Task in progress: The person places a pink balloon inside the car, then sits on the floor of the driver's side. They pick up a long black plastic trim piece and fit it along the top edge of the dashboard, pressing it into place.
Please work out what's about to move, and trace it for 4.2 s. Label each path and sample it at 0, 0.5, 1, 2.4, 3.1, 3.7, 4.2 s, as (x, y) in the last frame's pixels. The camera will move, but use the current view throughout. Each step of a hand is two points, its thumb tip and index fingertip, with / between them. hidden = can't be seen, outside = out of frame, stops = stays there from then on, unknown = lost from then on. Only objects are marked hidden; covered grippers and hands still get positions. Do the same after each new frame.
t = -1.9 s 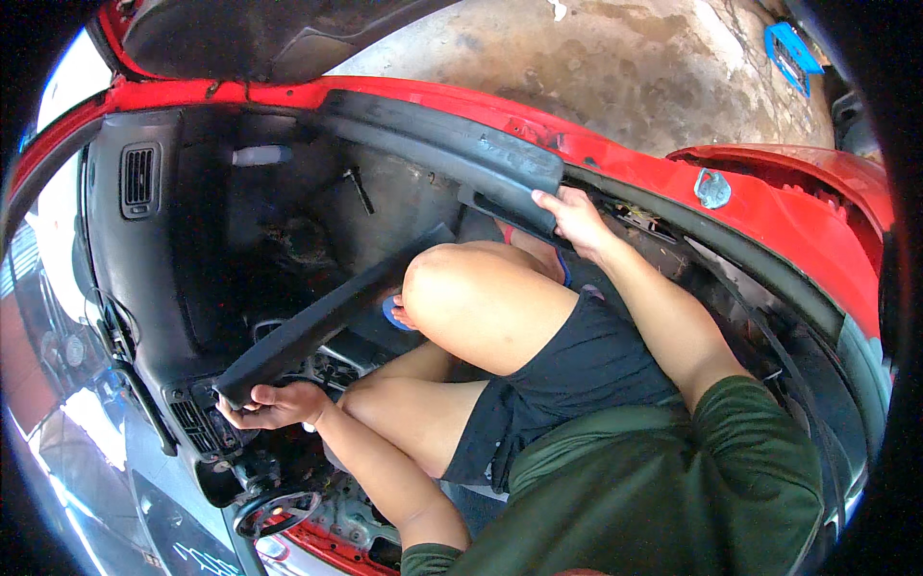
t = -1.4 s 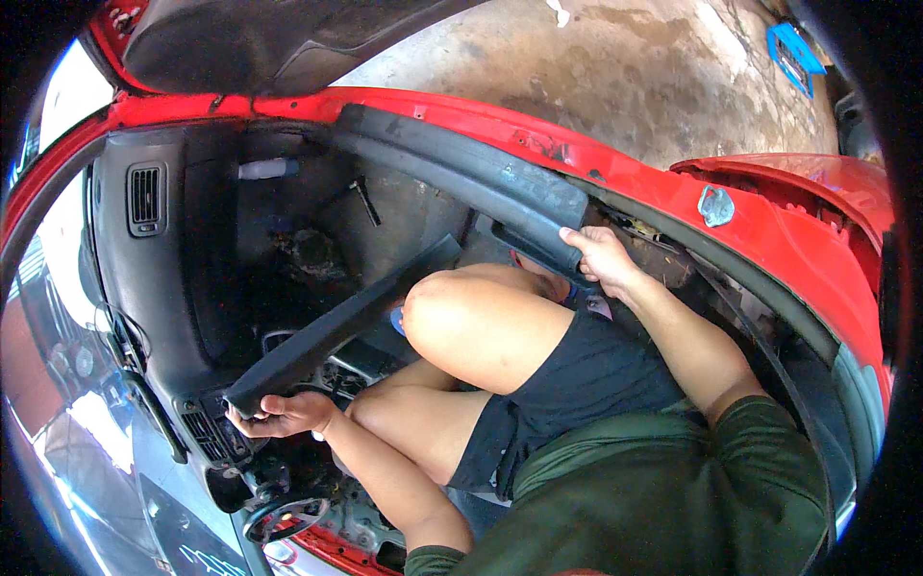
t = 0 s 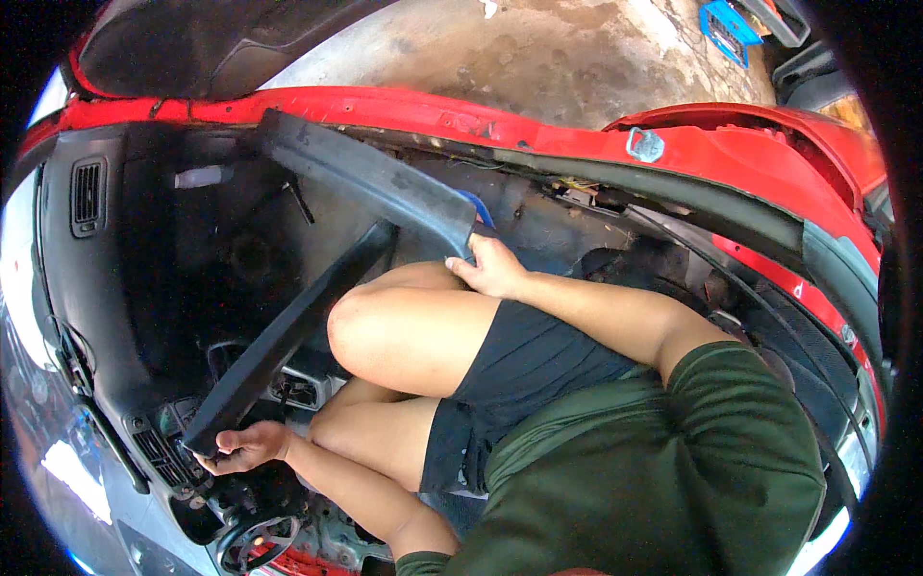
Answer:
long dark plastic door sill trim with slotted bracket: (378, 184) (375, 181) (388, 165) (485, 148) (493, 114) (479, 141) (446, 148)
black curved plastic pillar trim panel: (281, 340) (285, 327) (277, 330) (250, 391) (229, 423) (230, 428) (243, 411)
left hand: (219, 440)/(197, 449) (212, 424)/(188, 437) (218, 415)/(187, 428) (235, 430)/(203, 444) (236, 430)/(206, 449) (234, 443)/(205, 453) (228, 446)/(204, 459)
right hand: (446, 264)/(452, 244) (447, 266)/(454, 249) (479, 190)/(503, 169) (359, 67)/(403, 64) (474, 58)/(493, 68) (557, 106)/(586, 112) (531, 141)/(552, 142)

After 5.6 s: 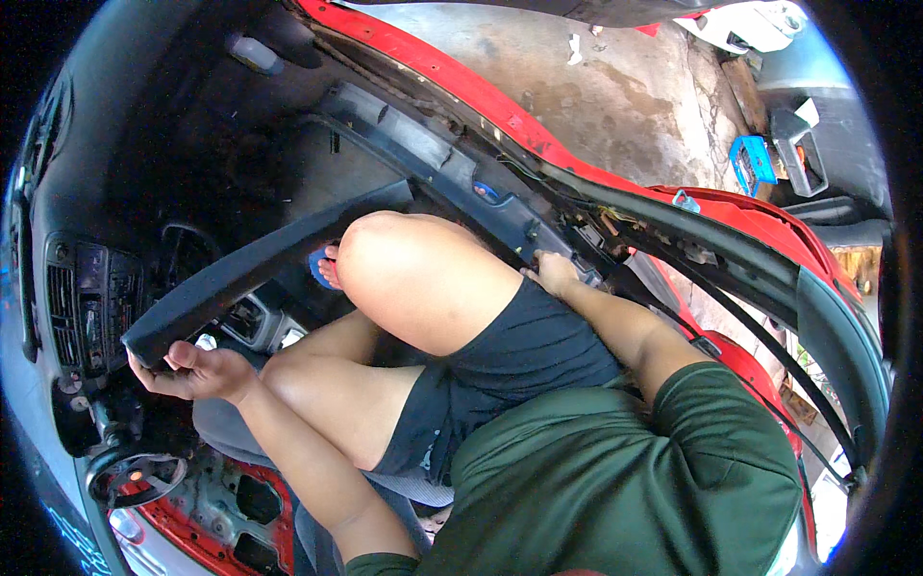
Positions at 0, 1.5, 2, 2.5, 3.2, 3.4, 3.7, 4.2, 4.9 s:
long dark plastic door sill trim with slotted bracket: (459, 187) (423, 178) (435, 176) (428, 183) (434, 192) (428, 145) (430, 147) (430, 146) (448, 140)
black curved plastic pillar trim panel: (252, 269) (220, 250) (216, 241) (222, 236) (227, 235) (225, 234) (224, 234) (216, 230) (225, 228)
left hand: (173, 355)/(133, 350) (161, 327)/(116, 328) (157, 313)/(110, 322) (151, 308)/(106, 315) (158, 308)/(112, 320) (158, 306)/(112, 319) (158, 307)/(110, 318) (161, 304)/(110, 316) (173, 288)/(116, 305)
right hand: (523, 273)/(539, 263) (360, 136)/(352, 132) (372, 139)/(366, 135) (367, 144)/(362, 140) (354, 151)/(360, 140) (350, 150)/(360, 144) (349, 147)/(360, 143) (351, 145)/(361, 141) (423, 109)/(438, 98)

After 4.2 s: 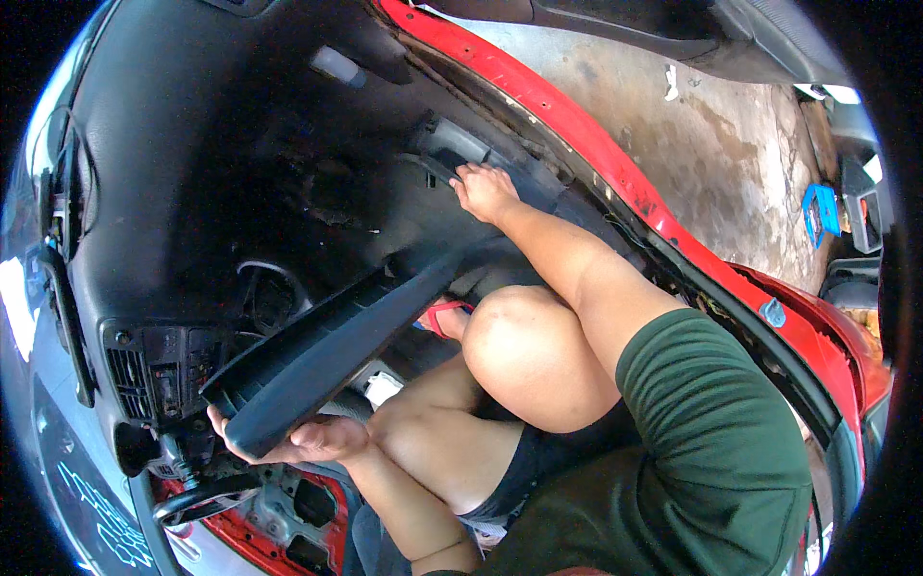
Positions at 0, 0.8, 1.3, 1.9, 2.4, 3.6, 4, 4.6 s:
long dark plastic door sill trim with slotted bracket: (539, 193) (557, 186) (550, 159) (576, 168) (575, 161) (757, 171) (742, 152) (676, 154)
black curved plastic pillar trim panel: (339, 338) (361, 352) (381, 336) (386, 348) (389, 344) (427, 345) (426, 343) (425, 297)
left hand: (298, 445)/(213, 429) (315, 436)/(222, 422) (330, 412)/(224, 402) (341, 411)/(235, 408) (319, 415)/(229, 413) (329, 428)/(251, 432) (335, 417)/(249, 428) (324, 410)/(224, 406)
right hand: (455, 183)/(464, 177) (534, 150)/(547, 135) (564, 198)/(579, 164) (589, 239)/(605, 178) (584, 214)/(594, 154) (699, 227)/(771, 222) (752, 144)/(783, 186) (716, 160)/(716, 199)

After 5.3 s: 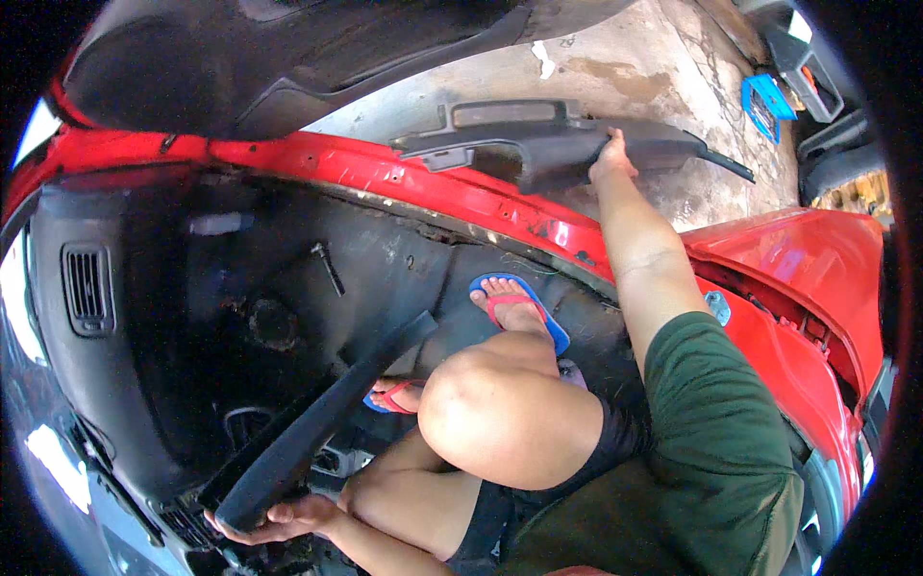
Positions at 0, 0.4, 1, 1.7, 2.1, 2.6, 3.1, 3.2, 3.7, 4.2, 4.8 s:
long dark plastic door sill trim with slotted bracket: (562, 148) (488, 198) (607, 355) (669, 404) (623, 415) (512, 304) (481, 284) (469, 285) (453, 294) (485, 252) (425, 234)
black curved plastic pillar trim panel: (310, 425) (317, 457) (324, 502) (324, 528) (332, 532) (311, 531) (289, 508) (290, 510) (294, 501) (287, 509) (291, 514)
left hand: (265, 514)/(213, 520) (294, 521)/(232, 525) (308, 538)/(275, 559) (316, 533)/(274, 557) (318, 534)/(277, 553) (313, 535)/(275, 552) (290, 528)/(249, 540) (290, 530)/(251, 544) (287, 530)/(252, 546) (287, 532)/(248, 543) (299, 547)/(249, 543)
right hand: (611, 129)/(627, 167) (570, 134)/(558, 138) (516, 224)/(520, 236) (599, 301)/(599, 302) (550, 362)/(550, 279) (417, 263)/(415, 188) (424, 246)/(409, 175) (428, 249)/(412, 184) (426, 260)/(409, 193) (431, 225)/(404, 147) (440, 227)/(423, 174)

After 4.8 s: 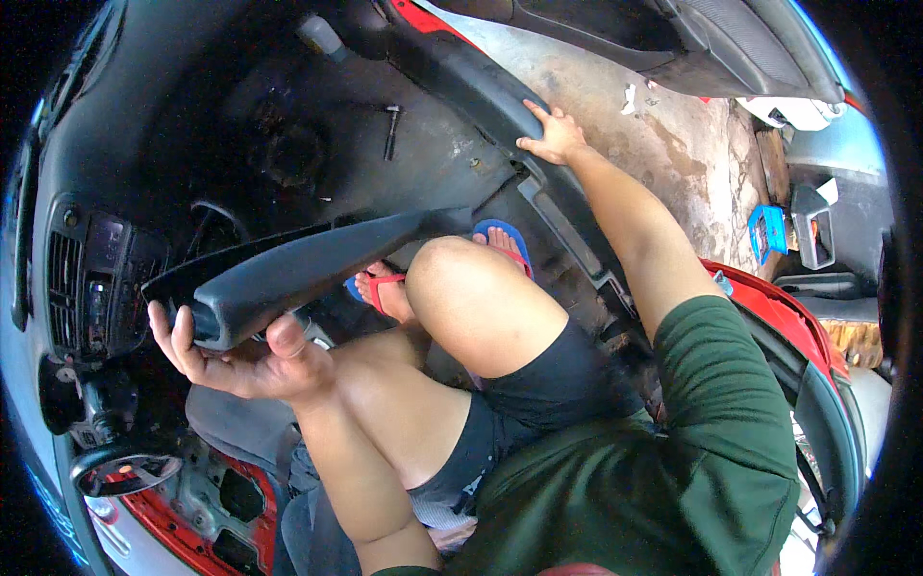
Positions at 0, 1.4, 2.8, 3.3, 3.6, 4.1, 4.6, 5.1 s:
black curved plastic pillar trim panel: (310, 266) (469, 198) (745, 373) (736, 350) (735, 353) (734, 329) (744, 345) (747, 347)
left hand: (292, 330)/(169, 318) (416, 209)/(286, 204) (700, 368)/(744, 323) (698, 352)/(734, 311) (696, 346)/(723, 299) (693, 321)/(713, 268) (698, 332)/(725, 262) (707, 336)/(736, 267)
right hand: (518, 147)/(525, 105) (530, 283)/(533, 253) (697, 390)/(718, 385) (701, 369)/(724, 366) (699, 367)/(724, 360) (701, 358)/(720, 354) (746, 384)/(753, 377) (780, 427)/(773, 414)

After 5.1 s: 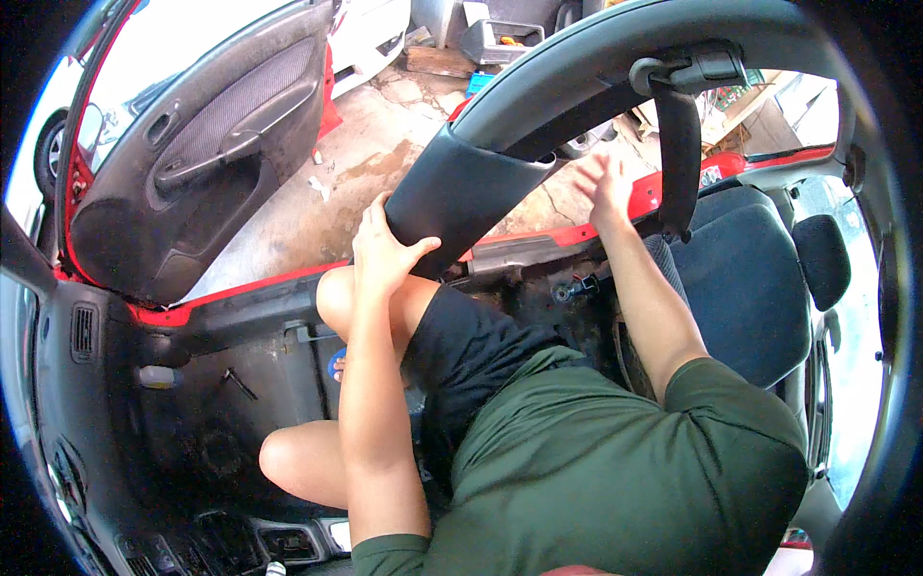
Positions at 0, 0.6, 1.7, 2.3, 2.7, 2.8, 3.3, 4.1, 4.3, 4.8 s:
black curved plastic pillar trim panel: (450, 202) (448, 201) (421, 229) (421, 229) (428, 267) (446, 256) (469, 256) (468, 261) hidden hidden
left hand: (437, 240)/(384, 195) (449, 239)/(388, 200) (312, 309)/(287, 304) (278, 468)/(275, 471) (271, 442)/(267, 444) (273, 443)/(268, 446) (278, 432)/(274, 434) (305, 443)/(279, 433) (287, 450)/(274, 448) (257, 381)/(257, 386)
right hand: (609, 149)/(604, 153) (568, 145)/(543, 138) (422, 346)/(417, 311) (344, 328)/(330, 300) (405, 292)/(400, 269) (430, 291)/(425, 271) (468, 281)/(460, 271) (360, 311)/(359, 295) (338, 311)/(322, 280) (346, 304)/(326, 274)

